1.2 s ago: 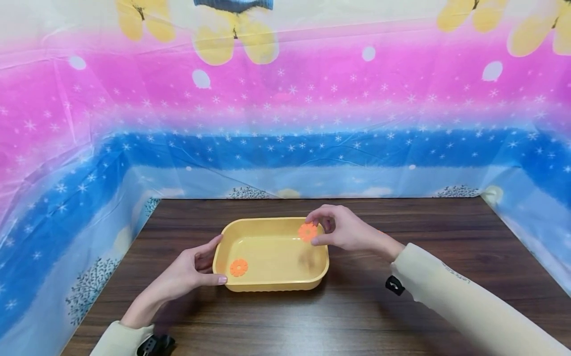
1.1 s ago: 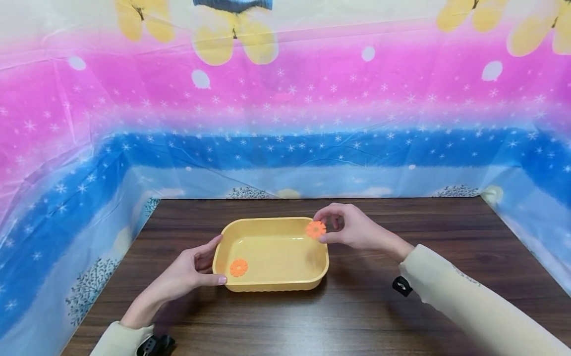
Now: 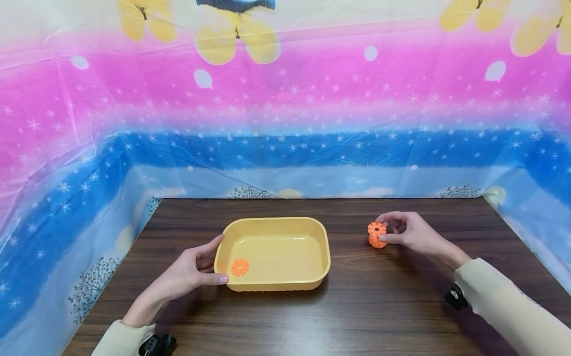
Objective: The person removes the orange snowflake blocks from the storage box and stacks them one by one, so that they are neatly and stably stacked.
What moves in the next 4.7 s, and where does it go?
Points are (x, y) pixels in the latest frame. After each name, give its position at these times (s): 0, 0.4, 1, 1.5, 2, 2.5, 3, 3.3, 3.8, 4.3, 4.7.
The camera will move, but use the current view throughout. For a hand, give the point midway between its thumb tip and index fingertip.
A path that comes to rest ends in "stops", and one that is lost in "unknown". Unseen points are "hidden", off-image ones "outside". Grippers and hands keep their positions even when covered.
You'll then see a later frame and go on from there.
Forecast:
right hand: (369, 227) (371, 230) (370, 233) (370, 234) (371, 233) (358, 228) (314, 231) (288, 240) (259, 255) (245, 260) (244, 263)

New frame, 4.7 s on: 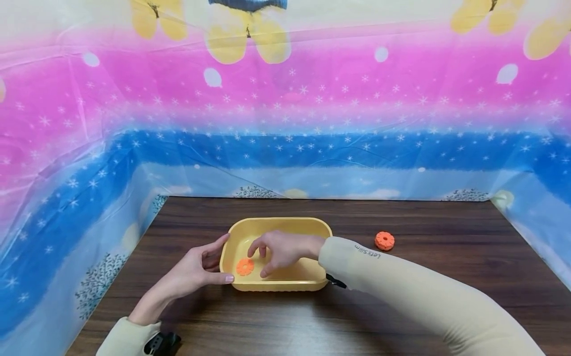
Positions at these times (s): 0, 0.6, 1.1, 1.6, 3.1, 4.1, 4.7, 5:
orange snowflake block: (245, 267) (245, 267) (245, 267) (247, 264) (261, 259) (282, 249) (317, 236) (335, 234)
right hand: (251, 262) (248, 253) (241, 263) (245, 261) (259, 256) (279, 246) (311, 233) (329, 232)

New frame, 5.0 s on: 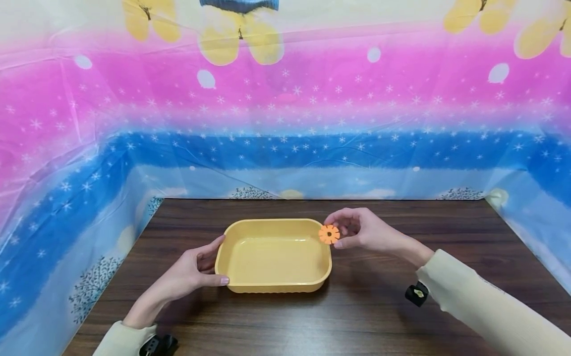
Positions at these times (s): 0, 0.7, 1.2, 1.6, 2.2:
orange snowflake block: (329, 234) (371, 234) (381, 235) stops
right hand: (324, 232) (363, 232) (373, 232) stops

